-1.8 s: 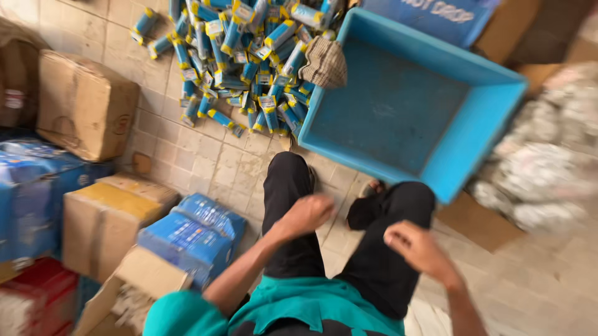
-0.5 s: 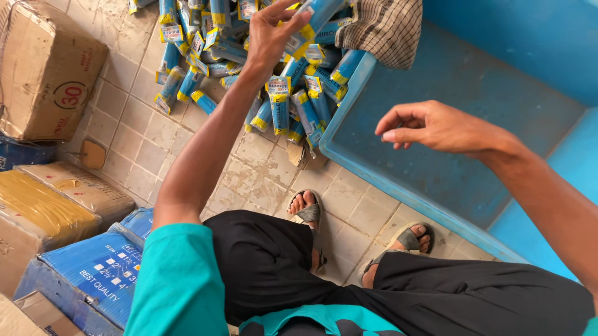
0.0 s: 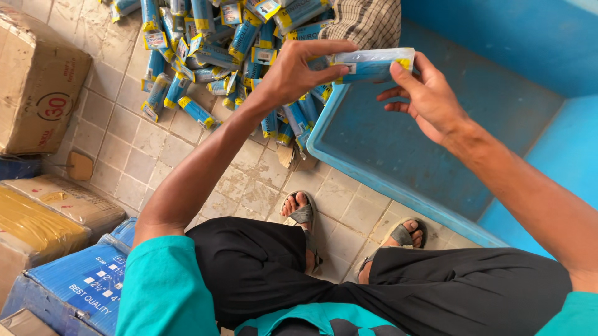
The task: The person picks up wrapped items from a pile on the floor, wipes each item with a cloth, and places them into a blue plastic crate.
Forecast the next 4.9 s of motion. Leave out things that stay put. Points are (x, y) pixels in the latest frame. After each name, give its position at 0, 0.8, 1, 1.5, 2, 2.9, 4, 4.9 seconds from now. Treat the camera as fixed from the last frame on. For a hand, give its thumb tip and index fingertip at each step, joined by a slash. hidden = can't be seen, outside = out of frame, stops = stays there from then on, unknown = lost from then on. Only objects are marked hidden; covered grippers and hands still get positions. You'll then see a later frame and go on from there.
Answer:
checked cloth: (364, 22) (364, 22) (364, 22) (364, 22) (364, 22) (371, 58) (407, 62) (408, 62)
wrapped blue mini roller: (369, 65) (378, 50) (387, 50) (385, 53) (355, 51) (341, 67) (367, 63) (379, 54)
left hand: (349, 70)/(355, 46) (361, 67)/(348, 7) (365, 72)/(335, 1) (374, 89)/(366, 15) (328, 44)/(347, 24) (354, 71)/(357, 45) (351, 54)/(370, 42) (360, 53)/(375, 37)
right hand: (391, 68)/(389, 62) (417, 53)/(398, 53) (422, 53)/(407, 50) (419, 58)/(405, 55) (411, 57)/(387, 73) (352, 93)/(361, 52) (396, 78)/(380, 66) (421, 70)/(404, 54)

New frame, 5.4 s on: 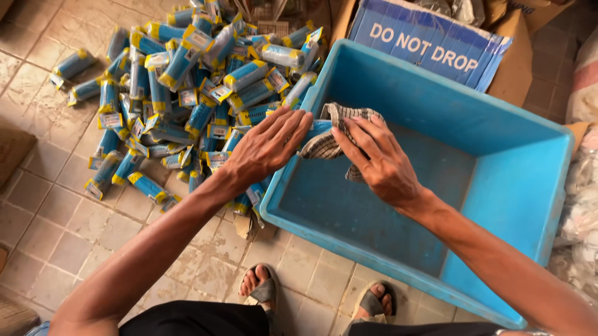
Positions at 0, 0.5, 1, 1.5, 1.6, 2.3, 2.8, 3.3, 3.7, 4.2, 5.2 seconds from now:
checked cloth: (338, 137) (340, 134) (342, 136) (340, 136) (340, 135) (339, 135) (340, 137) (359, 134) (360, 138) (382, 166) (397, 166)
wrapped blue mini roller: (318, 129) (319, 125) (321, 128) (321, 127) (321, 127) (321, 126) (321, 129) (321, 129) (322, 128) (331, 130) (329, 137)
left hand: (300, 133)/(311, 117) (300, 131)/(313, 115) (300, 133)/(314, 117) (300, 132)/(314, 117) (301, 132)/(315, 116) (298, 130)/(315, 115) (300, 130)/(316, 115) (300, 128)/(312, 111) (303, 130)/(311, 112) (314, 140)/(326, 113) (301, 140)/(328, 128)
right hand: (353, 143)/(331, 129) (352, 142)/(332, 127) (356, 143)/(334, 129) (357, 143)/(334, 129) (356, 144)/(334, 128) (356, 146)/(336, 130) (359, 144)/(334, 130) (373, 132)/(354, 119) (369, 135)/(352, 118) (355, 145)/(356, 115) (370, 128)/(367, 133)

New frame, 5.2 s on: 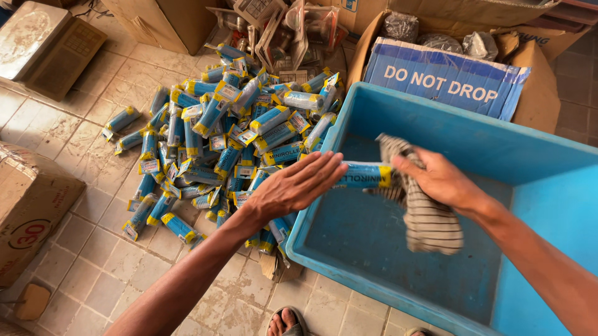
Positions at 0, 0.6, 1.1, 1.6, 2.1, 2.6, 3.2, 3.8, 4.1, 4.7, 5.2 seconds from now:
checked cloth: (422, 201) (376, 168) (390, 160) (332, 155) (365, 213) stops
wrapped blue mini roller: (349, 175) (331, 168) (320, 162) (260, 171) (346, 157) (391, 155) (352, 151) (354, 138) stops
left hand: (322, 179)/(347, 167) (325, 183)/(342, 173) (293, 166)/(317, 160) (245, 184)/(262, 173) (321, 174)/(332, 158) (360, 195)/(375, 163) (347, 186)/(349, 171) (363, 180)/(367, 147) (273, 141)/(267, 116) (271, 121)/(242, 123) (260, 136)/(260, 110)
right hand: (390, 164)/(388, 169) (360, 187)/(342, 170) (392, 164)/(371, 146) (295, 194)/(300, 175) (388, 149)/(366, 153) (397, 152)/(398, 140) (344, 161)/(355, 157) (369, 141)/(377, 129) (302, 137)/(302, 118) (278, 110)/(295, 106) (280, 109)/(296, 123)

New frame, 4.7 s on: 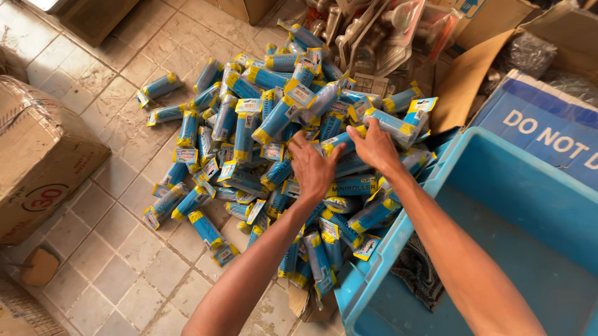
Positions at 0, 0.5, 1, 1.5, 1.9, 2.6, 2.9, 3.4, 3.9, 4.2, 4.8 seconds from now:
checked cloth: (418, 271) (418, 271) (418, 271) (427, 271) (495, 268) (560, 279) (566, 276) (501, 283) (495, 313) (505, 262) (535, 267)
wrapped blue mini roller: (341, 141) (355, 152) (415, 255) (465, 284) (467, 262) (490, 273) (484, 262) (509, 297) (501, 294) (472, 265) (483, 266)
left hand: (344, 141)/(305, 133) (331, 162)/(346, 137) (392, 256)/(410, 226) (438, 270)/(468, 258) (467, 279)/(495, 269) (457, 268)/(490, 255) (448, 252)/(487, 247) (470, 287)/(524, 294) (463, 280)/(505, 280) (475, 285)/(493, 262) (450, 266)/(473, 248)
right hand: (351, 125)/(368, 122) (365, 137)/(376, 154) (435, 243)/(438, 247) (439, 263)/(438, 249) (494, 307)/(526, 285) (571, 322)/(552, 297) outside (509, 307)/(538, 257) (527, 322)/(498, 267) (525, 315)/(525, 282) (580, 315)/(572, 289)

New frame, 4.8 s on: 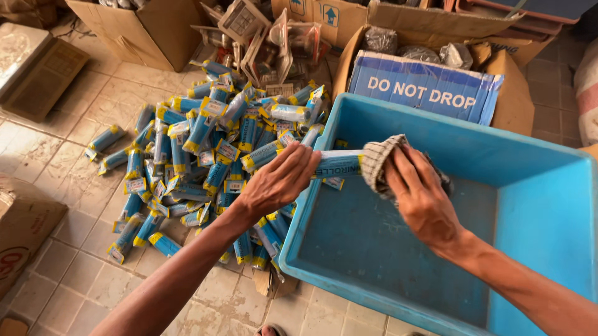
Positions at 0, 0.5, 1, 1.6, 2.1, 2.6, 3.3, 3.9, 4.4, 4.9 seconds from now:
checked cloth: (392, 166) (330, 188) (277, 218) (262, 219) (262, 219) (262, 219) (262, 219) (262, 219) (251, 216) (292, 167)
wrapped blue mini roller: (332, 164) (278, 160) (287, 174) (365, 163) (368, 167) (354, 154) (346, 151) stops
wrapped blue mini roller: (263, 155) (263, 155) (263, 155) (263, 155) (263, 155) (263, 155) (263, 155) (252, 137) (189, 177) (218, 175)
left hand: (311, 171)/(320, 153) (253, 171)/(260, 151) (264, 184)/(266, 164) (343, 185)/(348, 162) (358, 204)/(367, 171) (358, 203)/(360, 175) (246, 171)/(254, 146) (231, 149)/(237, 131) (169, 187)/(167, 167) (192, 183)/(202, 163)
right hand: (396, 173)/(385, 158) (341, 197)/(327, 181) (279, 268)/(261, 228) (390, 161)/(401, 142) (362, 155)/(376, 154) (344, 163)/(358, 163) (284, 148)/(265, 132) (270, 143)/(257, 125) (255, 232)/(257, 187) (307, 155)/(313, 152)

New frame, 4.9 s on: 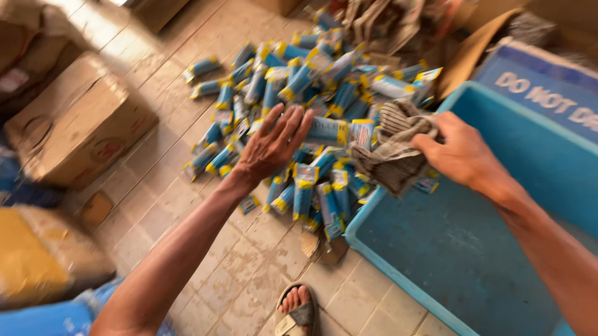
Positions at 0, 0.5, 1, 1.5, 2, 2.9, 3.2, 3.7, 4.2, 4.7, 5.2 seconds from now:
checked cloth: (394, 147) (513, 189) (524, 178) outside (539, 227) (550, 185) (556, 172) (557, 195) (576, 203) (525, 197) (561, 185)
wrapped blue mini roller: (325, 131) (455, 160) (459, 149) (470, 141) (483, 174) (472, 158) (470, 153) (476, 162) (489, 167) (479, 162) (479, 157)
left hand: (295, 131)/(310, 114) (443, 162)/(472, 149) (433, 136)/(465, 135) (437, 123)/(458, 116) (436, 160)/(484, 164) (439, 146)/(463, 140) (429, 153)/(452, 136) (442, 167)/(465, 148) (451, 150)/(476, 143) (438, 150)/(463, 148) (437, 147)/(460, 146)
right hand: (415, 139)/(420, 139) (492, 192)/(475, 164) (494, 179)/(474, 158) outside (507, 203)/(507, 170) (558, 195)/(532, 161) (577, 183)/(573, 156) (494, 186)/(515, 153) outside (568, 205)/(547, 166) (553, 196)/(539, 169)

